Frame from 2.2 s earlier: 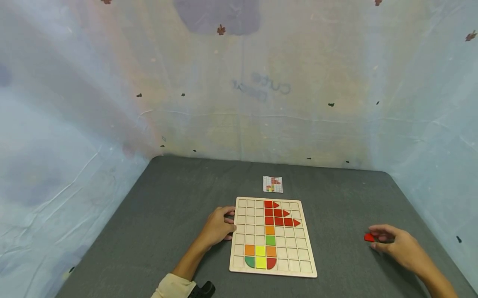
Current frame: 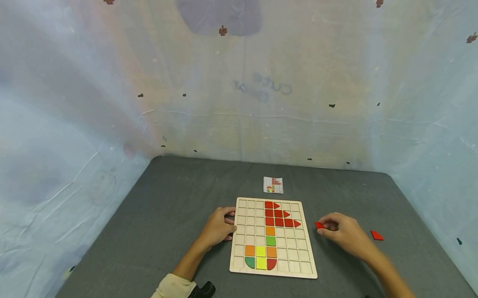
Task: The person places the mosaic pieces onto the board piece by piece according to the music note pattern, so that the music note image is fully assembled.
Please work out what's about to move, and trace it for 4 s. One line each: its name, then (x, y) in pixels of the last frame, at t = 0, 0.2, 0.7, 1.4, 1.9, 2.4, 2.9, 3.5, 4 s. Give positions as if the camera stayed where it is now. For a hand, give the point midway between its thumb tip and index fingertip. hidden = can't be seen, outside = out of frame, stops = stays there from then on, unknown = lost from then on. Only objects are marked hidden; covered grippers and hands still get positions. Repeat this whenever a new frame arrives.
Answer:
red quarter-circle mosaic piece: (320, 225) (312, 225) (296, 224) (275, 229) (266, 233) (262, 236) (260, 240) stops
right hand: (316, 230) (307, 228) (290, 228) (270, 233) (262, 238) (258, 241) (257, 243) (263, 238) (282, 232)

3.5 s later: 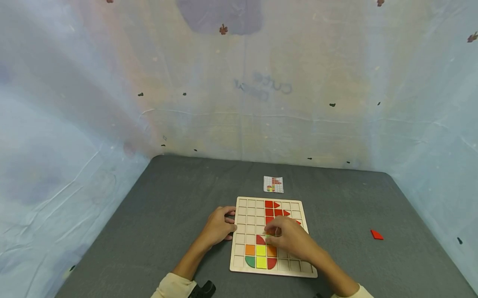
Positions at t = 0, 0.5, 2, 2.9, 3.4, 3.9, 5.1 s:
red quarter-circle mosaic piece: (376, 235) (376, 235) hidden (376, 235) (375, 234) (359, 229) (295, 223)
right hand: (263, 238) (282, 232) (366, 227) (376, 238) (372, 238) (356, 232) (291, 226)

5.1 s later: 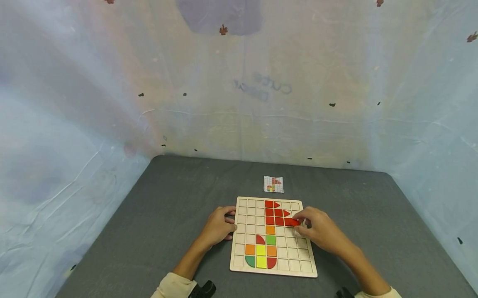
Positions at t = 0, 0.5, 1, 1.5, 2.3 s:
red quarter-circle mosaic piece: (295, 223) (276, 225) (265, 230) (255, 236) (252, 239)
right hand: (291, 226) (274, 227) (261, 233) (253, 238) (250, 239)

